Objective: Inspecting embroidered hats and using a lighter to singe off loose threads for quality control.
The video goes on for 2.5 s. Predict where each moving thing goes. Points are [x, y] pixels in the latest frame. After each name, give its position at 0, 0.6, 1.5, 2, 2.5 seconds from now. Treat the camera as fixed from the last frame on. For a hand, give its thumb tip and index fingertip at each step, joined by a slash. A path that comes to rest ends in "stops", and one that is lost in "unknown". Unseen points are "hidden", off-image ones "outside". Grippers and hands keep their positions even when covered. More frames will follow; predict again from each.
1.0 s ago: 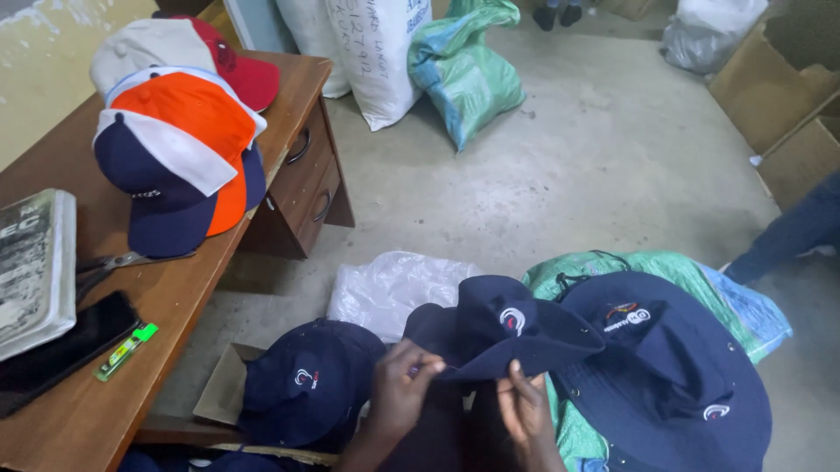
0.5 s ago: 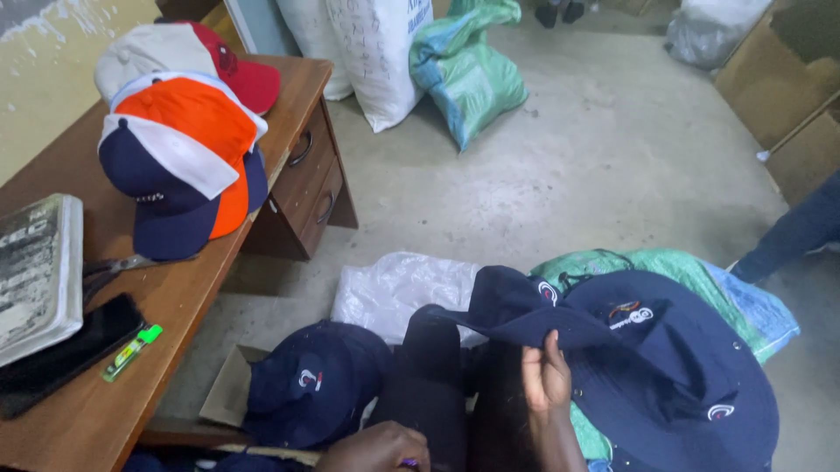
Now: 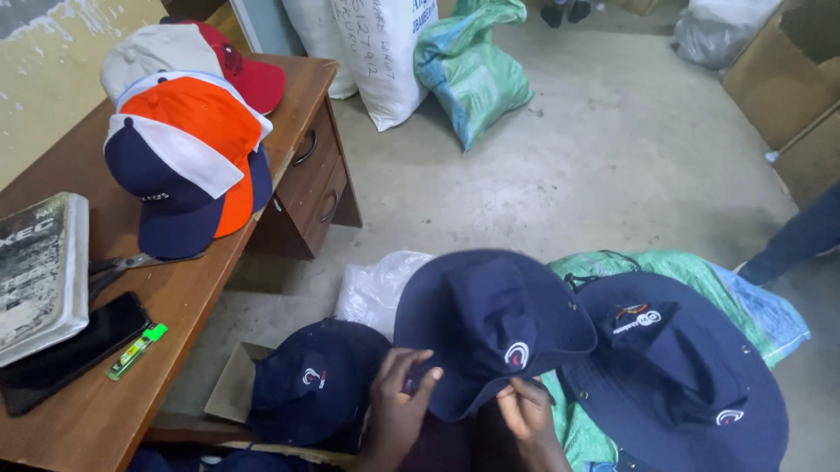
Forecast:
navy embroidered bucket hat: [491, 328] [408, 350] [309, 375] stops
purple lighter: [396, 406] [381, 350] [352, 354] [411, 369] [411, 371]
left hand: [438, 368]/[432, 352] [373, 353]/[379, 349] [367, 344]/[378, 350] [429, 367]/[437, 374] [429, 373]/[437, 381]
right hand: [511, 373]/[514, 343] [472, 377]/[475, 378] [549, 379]/[554, 378] [630, 340]/[636, 348] [561, 369]/[582, 346]

